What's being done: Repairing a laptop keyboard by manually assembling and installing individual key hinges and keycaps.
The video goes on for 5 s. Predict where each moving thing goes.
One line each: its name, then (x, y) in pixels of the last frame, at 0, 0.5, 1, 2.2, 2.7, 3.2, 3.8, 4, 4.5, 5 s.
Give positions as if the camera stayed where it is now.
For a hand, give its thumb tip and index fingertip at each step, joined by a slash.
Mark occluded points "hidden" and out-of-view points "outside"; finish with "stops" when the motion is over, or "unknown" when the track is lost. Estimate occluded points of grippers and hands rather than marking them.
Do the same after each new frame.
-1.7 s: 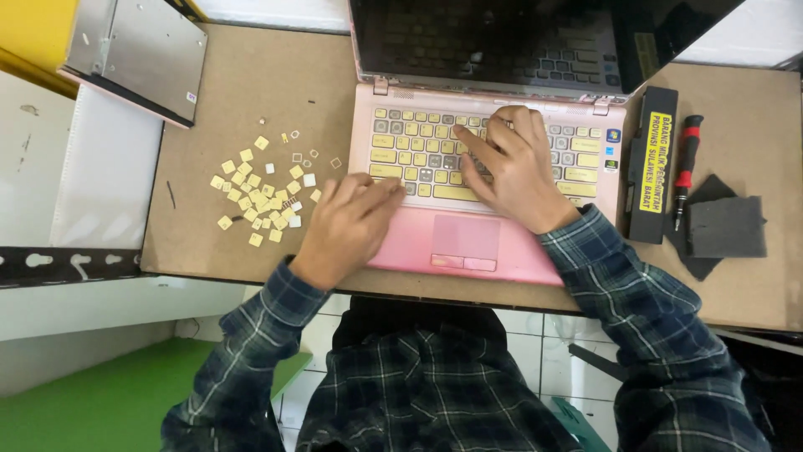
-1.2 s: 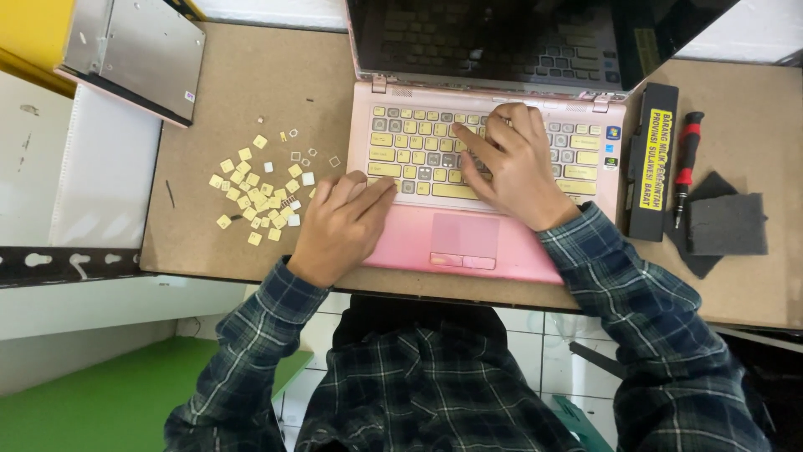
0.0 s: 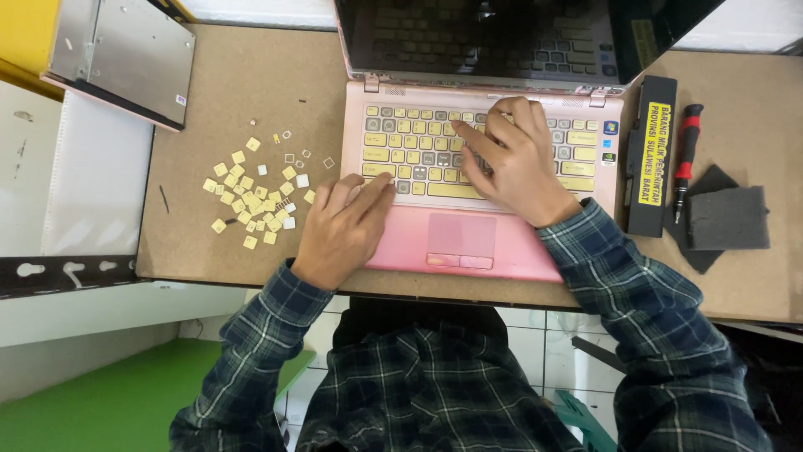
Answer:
left hand: (380, 204)/(393, 191) (380, 205)/(392, 193) (379, 203)/(393, 194) (381, 211)/(393, 191) (383, 209)/(397, 191) (378, 206)/(388, 193) (370, 192)/(382, 177) (376, 194)/(384, 180) stops

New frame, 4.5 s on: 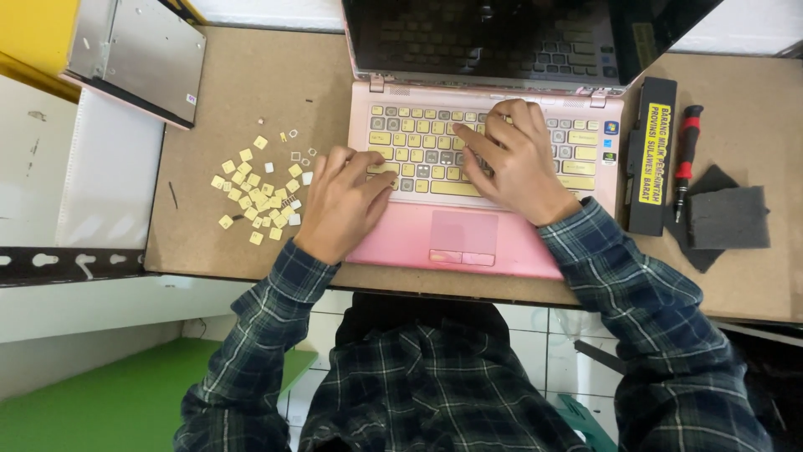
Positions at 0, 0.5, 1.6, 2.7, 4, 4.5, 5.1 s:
yellow keycap with white underside: (394, 183) (394, 183) (378, 194) (403, 239) (463, 163) (458, 164) (503, 169)
left hand: (387, 187)/(393, 180) (385, 187)/(389, 182) (369, 200)/(375, 204) (384, 232)/(385, 223) (292, 159)/(293, 153) (303, 163)/(306, 154) (297, 162)/(297, 173)
right hand: (466, 147)/(456, 133) (467, 146)/(458, 135) (467, 145)/(457, 137) (402, 239)/(392, 225) (450, 178)/(459, 151) (448, 173)/(449, 153) (507, 173)/(503, 156)

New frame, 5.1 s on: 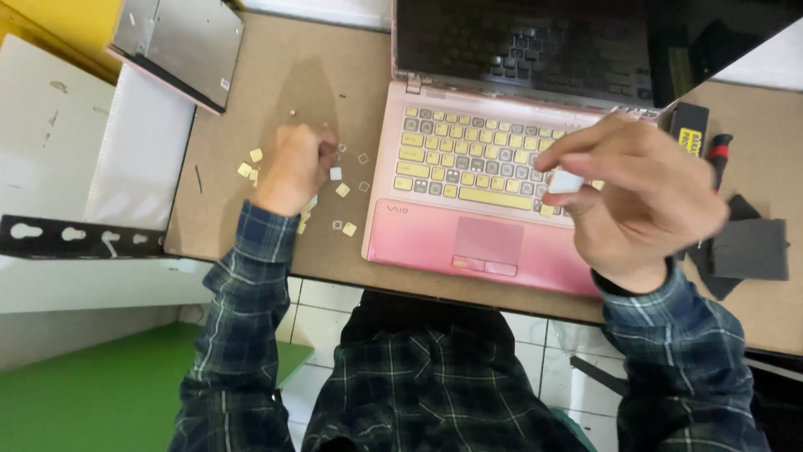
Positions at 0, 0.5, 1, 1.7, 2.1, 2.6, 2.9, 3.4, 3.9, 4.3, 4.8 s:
yellow keycap with white underside: (565, 182) (607, 180) (656, 205) (644, 193) (642, 195) (643, 175) (636, 175) (648, 198) (626, 209) (631, 210) (633, 186)
small white plastic key hinge: hidden hidden (577, 124) (660, 114) (674, 115) (658, 95) (491, 59) (455, 74) (413, 91) (373, 107) (373, 107)
small white plastic key hinge: hidden hidden hidden hidden hidden hidden hidden hidden (412, 95) (622, 172) (650, 150)
left hand: (326, 156)/(326, 168) (327, 156)/(338, 164) (565, 146)/(558, 128) (620, 149)/(628, 155) (634, 145)/(645, 147) (620, 140)/(621, 146) (477, 76)/(487, 72) (355, 151)/(361, 154) (398, 101)/(412, 97) (592, 171)/(605, 186) (633, 155)/(636, 164)
right hand: (570, 187)/(565, 169) (628, 181)/(614, 157) (634, 221)/(672, 169) (644, 217)/(661, 158) (630, 211)/(659, 159) (633, 208)/(651, 140) (636, 187)/(653, 147) (630, 205)/(661, 170) (623, 215)/(625, 182) (621, 217)/(643, 179) (631, 191)/(640, 158)

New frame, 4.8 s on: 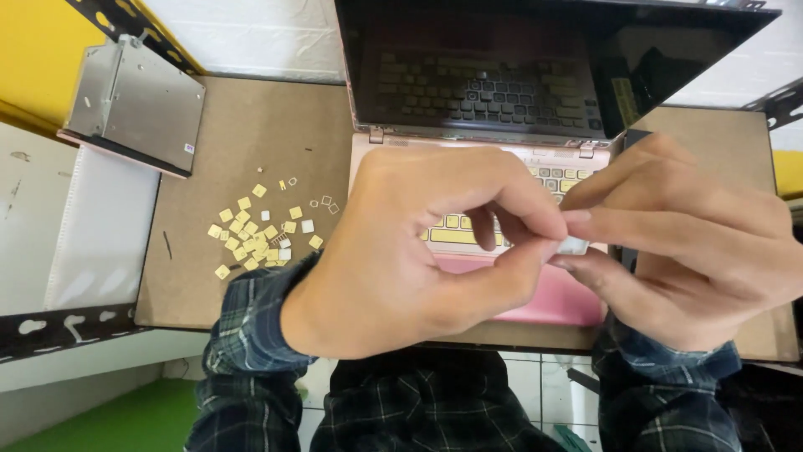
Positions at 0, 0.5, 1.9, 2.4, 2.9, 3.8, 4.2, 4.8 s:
yellow keycap with white underside: (572, 246) (572, 244) (599, 193) (600, 190) (594, 178) (566, 171) (555, 169) (584, 187)
small white plastic key hinge: (563, 242) (564, 241) (591, 189) (591, 184) (588, 175) (563, 170) (552, 169) (583, 188)
left hand: (553, 240)/(555, 252) (559, 235)/(548, 255) (590, 206)/(581, 200) (579, 196)/(584, 196) (575, 172)/(575, 172) (550, 172)/(547, 178) (520, 158)/(518, 208) (570, 213)/(580, 222)
right hand: (571, 250)/(575, 220) (582, 247)/(588, 213) (588, 192)/(602, 184) (594, 188)/(608, 181) (588, 176)/(599, 172) (561, 180)/(577, 161) (544, 170)/(560, 167) (589, 189)/(594, 176)

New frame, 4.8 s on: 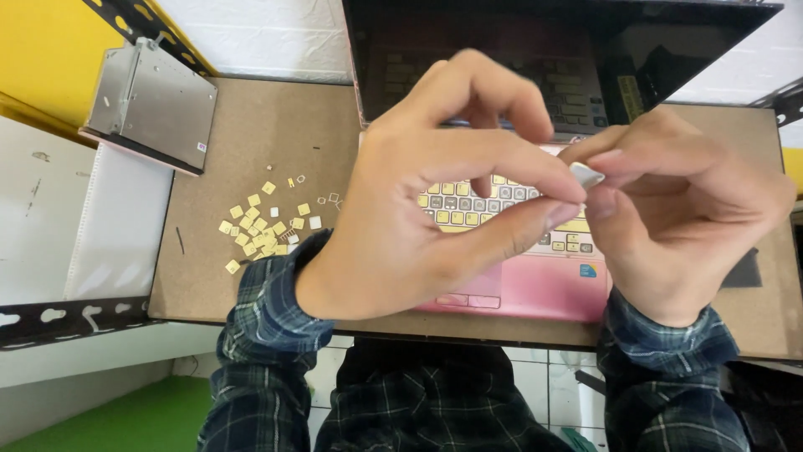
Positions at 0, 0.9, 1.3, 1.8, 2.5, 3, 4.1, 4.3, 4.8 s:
yellow keycap with white underside: (586, 176) (577, 184) (578, 187) (571, 186) (581, 185) (568, 170) (568, 184) (562, 175) (565, 188)
small white plastic key hinge: (585, 177) (574, 185) (575, 188) (569, 187) (579, 186) (566, 171) (566, 185) (560, 176) (563, 189)
left hand: (570, 198)/(579, 204) (562, 193)/(568, 186) (562, 187)/(566, 187) (556, 187)/(560, 191) (566, 189)/(585, 156) (558, 171)/(564, 168) (543, 182)/(541, 205) (536, 176)/(527, 201) (543, 193)/(521, 214)
right hand: (591, 178)/(595, 165) (577, 188)/(583, 172) (577, 190)/(581, 173) (572, 190)/(578, 173) (579, 189)/(594, 182) (564, 165)/(579, 166) (561, 177)/(564, 181) (555, 173)/(558, 181) (549, 185)/(566, 196)

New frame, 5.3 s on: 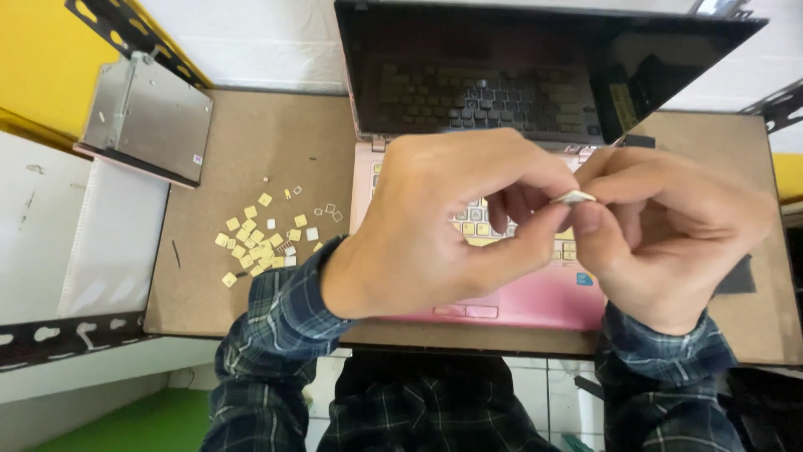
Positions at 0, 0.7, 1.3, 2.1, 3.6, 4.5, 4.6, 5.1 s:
yellow keycap with white underside: (576, 197) (580, 194) (596, 201) (587, 209) (581, 226) (586, 224) (588, 223) (590, 219)
small white plastic key hinge: (573, 198) (578, 195) (592, 204) (584, 210) (580, 227) (584, 223) stops
left hand: (567, 205)/(569, 214) (568, 181)/(583, 185) (568, 208)/(592, 179) (575, 196)/(580, 217) (576, 227)/(590, 222) (572, 220)/(593, 217) (560, 219)/(593, 227) (570, 219)/(601, 197)
right hand: (574, 196)/(571, 202) (561, 195)/(562, 208) (600, 206)/(585, 202) (571, 214)/(566, 206) (599, 227)/(611, 225) (582, 223)/(600, 220) (579, 220)/(597, 214) (608, 215)/(613, 209)

